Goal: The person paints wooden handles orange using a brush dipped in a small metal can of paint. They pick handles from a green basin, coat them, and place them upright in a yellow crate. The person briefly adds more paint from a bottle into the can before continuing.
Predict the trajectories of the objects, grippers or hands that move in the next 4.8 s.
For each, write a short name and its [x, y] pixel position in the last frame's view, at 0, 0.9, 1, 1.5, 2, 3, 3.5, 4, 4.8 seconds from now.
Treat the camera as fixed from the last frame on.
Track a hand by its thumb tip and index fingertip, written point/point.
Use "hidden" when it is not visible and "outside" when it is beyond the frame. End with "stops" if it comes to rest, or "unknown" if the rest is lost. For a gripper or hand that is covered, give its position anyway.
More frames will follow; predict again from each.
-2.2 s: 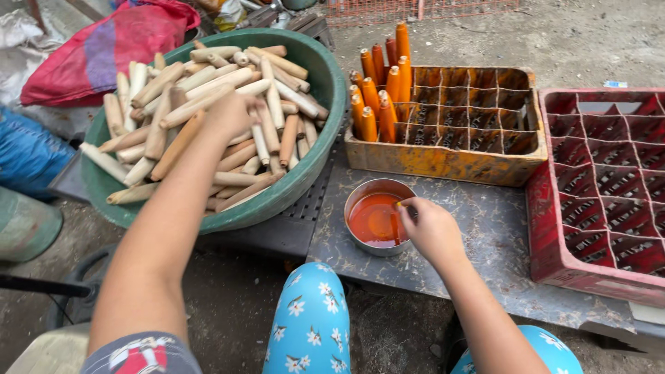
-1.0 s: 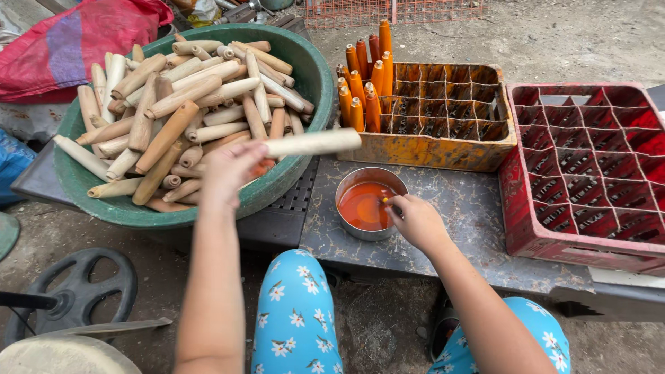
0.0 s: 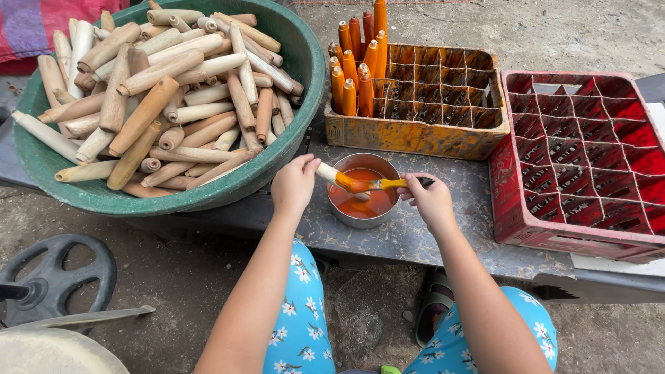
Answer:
yellow paintbrush: [389, 184] [379, 184] [381, 181] [395, 169] [384, 185] [389, 176] [397, 166] [402, 180] [397, 169]
left hand: [319, 158]/[312, 155] [331, 150]/[325, 146] [332, 150]/[326, 145] [333, 153]/[328, 148] [322, 151]/[314, 149] [316, 161]/[316, 156] [333, 158]/[333, 150] [338, 159]/[337, 149] [340, 158]/[338, 143]
right hand: [407, 175]/[401, 177] [383, 187]/[384, 181] [388, 182]/[390, 177] [416, 166]/[406, 166] [399, 176]/[397, 179] [397, 175]/[399, 174] [431, 163]/[415, 162] [420, 171]/[413, 174] [422, 165]/[411, 165]

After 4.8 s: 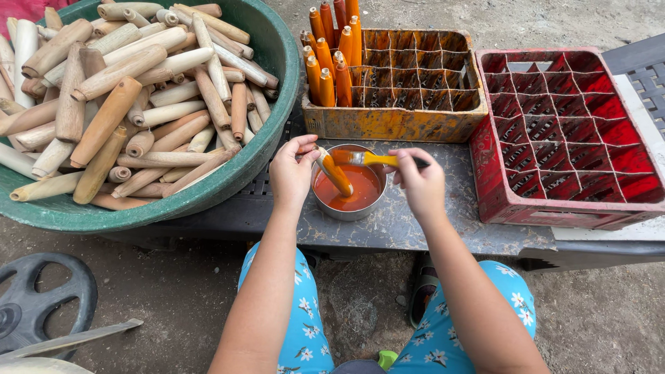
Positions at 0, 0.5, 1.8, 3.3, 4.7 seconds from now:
yellow paintbrush: [376, 159] [372, 182] [380, 155] [366, 181] [372, 173]
left hand: [317, 152]/[314, 137] [310, 150]/[310, 136] [312, 148]/[312, 137] [316, 147]/[309, 142] [312, 149]/[304, 147]
right hand: [400, 153]/[389, 154] [384, 168]/[385, 172] [408, 152]/[396, 152] [381, 171]/[381, 173] [381, 168]/[381, 169]

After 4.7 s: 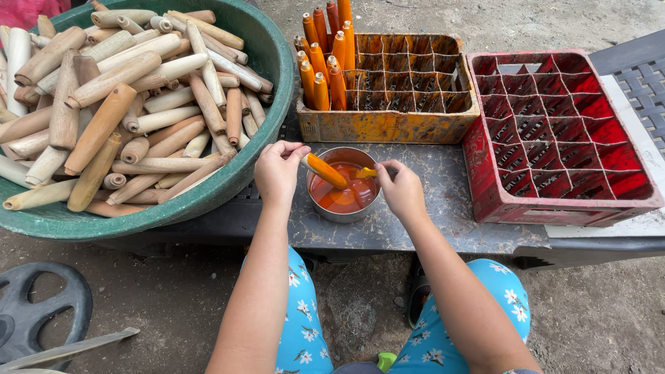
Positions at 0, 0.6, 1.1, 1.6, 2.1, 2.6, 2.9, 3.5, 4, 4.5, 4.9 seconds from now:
wooden handle: [325, 171] [324, 170] [327, 176] [331, 175] [332, 176] [328, 175] [327, 174] [334, 168] [334, 171] [339, 168] [332, 173]
yellow paintbrush: [367, 172] [372, 176] [371, 175] [379, 152] [377, 156] [371, 182] [368, 174] [371, 167] [382, 155] [385, 156] [372, 171]
left hand: [307, 149]/[299, 148] [305, 147]/[301, 142] [309, 150]/[305, 135] [314, 149]/[314, 141] [316, 151]/[314, 141] [306, 150]/[308, 138] [305, 151]/[304, 141] [307, 149]/[308, 138] [310, 151]/[310, 127] [317, 149]/[315, 124] [310, 149]/[306, 130]
right hand: [377, 168]/[376, 168] [392, 162]/[383, 168] [374, 174]/[377, 171] [415, 149]/[398, 150] [411, 153]/[397, 154] [379, 174]/[382, 178] [382, 164]/[376, 166] [380, 168]/[381, 165] [415, 149]/[400, 151] [412, 152]/[400, 153] [393, 159]/[384, 163]

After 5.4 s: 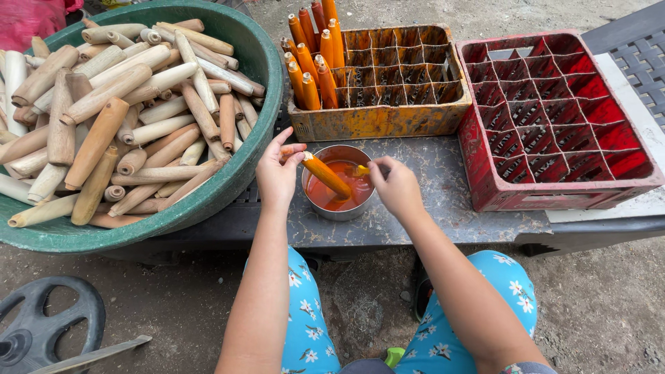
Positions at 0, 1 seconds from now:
right hand: [372, 167]/[374, 166] [394, 153]/[385, 157]

